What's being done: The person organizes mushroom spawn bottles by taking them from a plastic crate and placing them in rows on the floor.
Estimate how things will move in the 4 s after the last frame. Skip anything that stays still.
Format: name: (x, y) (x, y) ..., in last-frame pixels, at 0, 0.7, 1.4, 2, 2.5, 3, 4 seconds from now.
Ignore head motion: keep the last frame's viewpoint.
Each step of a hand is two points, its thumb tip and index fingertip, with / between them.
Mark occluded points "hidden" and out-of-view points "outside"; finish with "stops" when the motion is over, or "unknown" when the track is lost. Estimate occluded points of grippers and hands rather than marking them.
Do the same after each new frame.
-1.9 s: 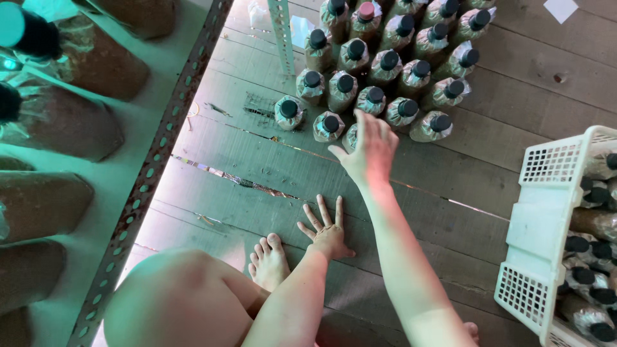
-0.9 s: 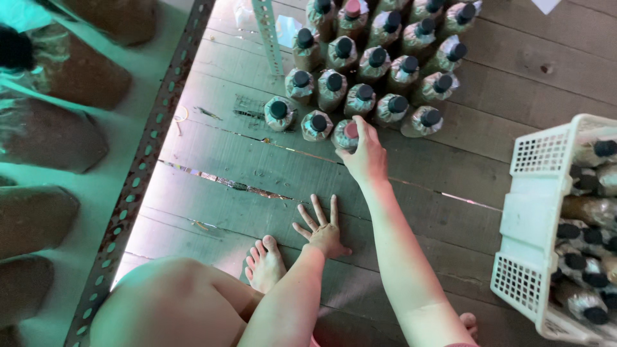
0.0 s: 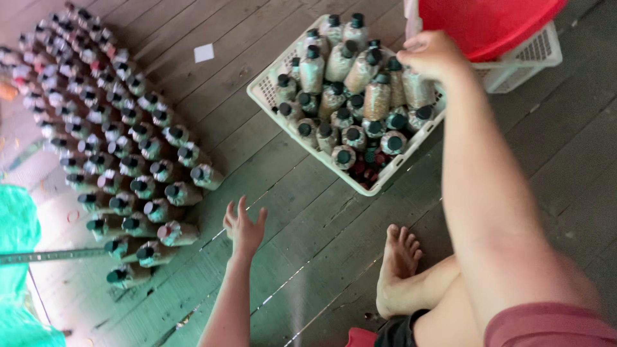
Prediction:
pale spawn bottle with black cap: (362, 70) (358, 68) (325, 90) (234, 191) (199, 232) (197, 236) (202, 237)
left hand: (264, 211)/(245, 199) (387, 46)/(341, 72) (319, 67)/(331, 83) (193, 201)/(228, 193) (126, 271)/(180, 241) (112, 276)/(165, 252) (118, 275)/(167, 256)
right hand: (396, 59)/(401, 48) (388, 118)/(394, 102) (381, 119)/(378, 118) (242, 162)/(254, 162) (203, 234)/(201, 223) (185, 257)/(181, 237) (190, 261)/(197, 250)

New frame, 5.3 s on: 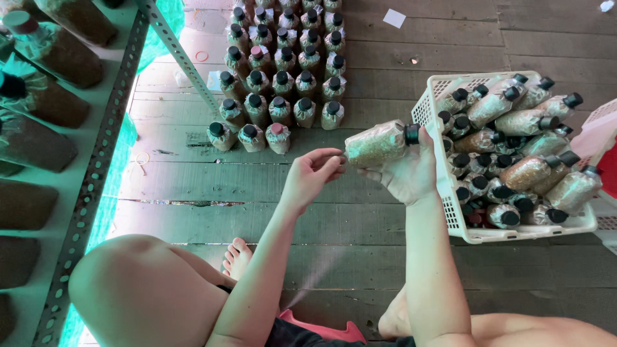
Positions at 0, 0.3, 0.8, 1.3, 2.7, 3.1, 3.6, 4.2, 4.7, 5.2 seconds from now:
pale spawn bottle with black cap: (380, 145) (368, 158) (342, 187) (333, 208) (328, 207) (328, 209) (326, 203) (321, 172) (307, 142) (302, 142)
left hand: (338, 159)/(341, 152) (339, 169)/(340, 162) (342, 178)/(336, 169) (336, 201)/(327, 195) (333, 205)/(319, 192) (333, 207)/(322, 195) (329, 202)/(320, 191) (317, 231)/(285, 196) stops
right hand: (423, 128)/(385, 127) (406, 138)/(370, 139) (342, 174)/(338, 168) (334, 195)/(334, 194) (333, 199)/(338, 201) (329, 199)/(326, 193) (328, 196)/(324, 189) (319, 160)/(320, 157) (303, 131)/(308, 129) (317, 132)/(321, 139)

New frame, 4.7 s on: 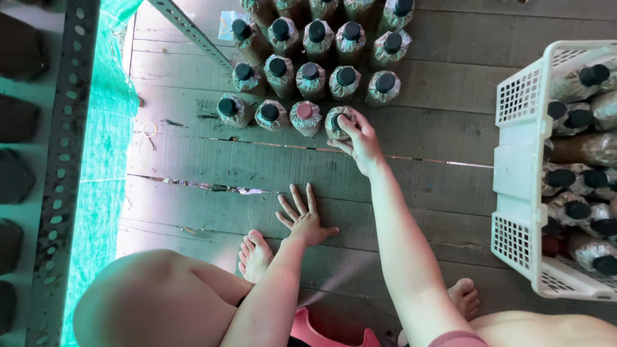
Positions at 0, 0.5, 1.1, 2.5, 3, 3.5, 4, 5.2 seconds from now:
pale spawn bottle with black cap: outside outside outside outside (543, 189) (346, 194) (361, 213) (362, 210)
left hand: (342, 233)/(307, 186) (339, 232)/(306, 184) (373, 196)/(359, 162) outside (538, 194)/(530, 134) (347, 186)/(327, 165) (365, 224)/(357, 184) (359, 212)/(356, 197)
right hand: (336, 113)/(344, 106) (356, 116)/(359, 117) (526, 152)/(503, 141) outside (609, 241)/(611, 183) (388, 213)/(389, 206) (347, 212)/(358, 192) (358, 203)/(362, 194)

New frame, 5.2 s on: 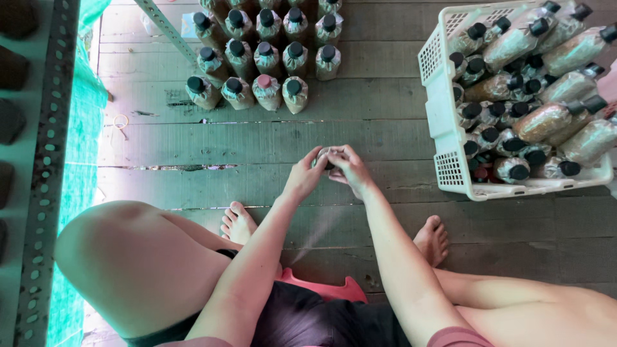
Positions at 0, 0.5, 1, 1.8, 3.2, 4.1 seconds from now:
pale spawn bottle with black cap: (330, 159) (329, 161) (329, 165) (322, 169) (328, 165) (326, 98)
left hand: (327, 155)/(323, 148) (327, 156)/(322, 149) (327, 158)/(326, 154) (323, 163)/(314, 157) (326, 161)/(315, 155) (306, 95)/(295, 106)
right hand: (326, 152)/(329, 149) (326, 152)/(330, 148) (326, 157)/(331, 155) (321, 160)/(322, 156) (325, 153)/(326, 149) (330, 86)/(336, 85)

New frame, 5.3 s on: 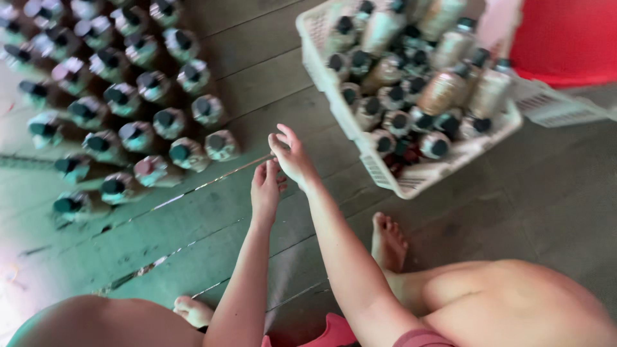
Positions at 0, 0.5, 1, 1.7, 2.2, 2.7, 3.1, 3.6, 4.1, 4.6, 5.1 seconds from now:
golden grain spawn bottle with dark cap: (441, 92) (441, 92) (437, 71) (416, 77) (224, 162) (78, 155) (110, 163) (108, 117) (152, 141) (116, 146) (120, 145)
left hand: (269, 160)/(274, 161) (401, 123)/(397, 116) (441, 86)/(451, 44) (430, 62)/(406, 37) (221, 182)/(160, 100) (17, 158)/outside (57, 189)/(0, 89) (60, 181)/outside (161, 220)/outside (121, 182)/outside (116, 185)/outside
right hand: (270, 133)/(280, 125) (425, 111)/(426, 107) (460, 116)/(444, 108) (439, 106)/(457, 89) (287, 227)/(290, 185) (142, 232)/(167, 200) (177, 236)/(215, 193) (182, 182)/(219, 116) (205, 158)/(212, 115) (191, 191)/(205, 180) (205, 183)/(215, 163)

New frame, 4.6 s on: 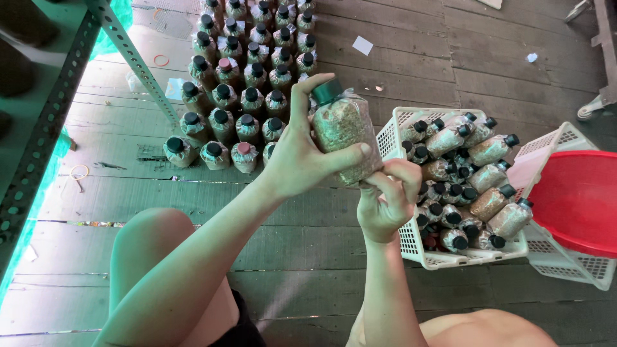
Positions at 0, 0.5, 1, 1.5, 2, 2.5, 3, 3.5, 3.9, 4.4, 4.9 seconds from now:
golden grain spawn bottle with dark cap: (344, 133) (347, 133) (354, 150) (323, 206) (308, 222) (313, 224) (213, 194) (183, 179) stops
left hand: (364, 151)/(332, 82) (364, 151)/(330, 85) (356, 172)/(358, 126) (325, 190)/(323, 187) (304, 219)/(302, 212) (315, 222)/(307, 210) (198, 190)/(197, 189) (178, 189)/(174, 185) (271, 199)/(274, 201) (419, 231)/(423, 225) (520, 216)/(522, 183)
right hand: (362, 178)/(365, 176) (374, 177)/(376, 170) (373, 160)/(361, 136) (326, 192)/(324, 188) (308, 220)/(313, 209) (315, 218)/(318, 211) (209, 193)/(222, 183) (181, 181)/(197, 177) (283, 201)/(283, 197) (463, 228)/(466, 224) (476, 237)/(473, 233)

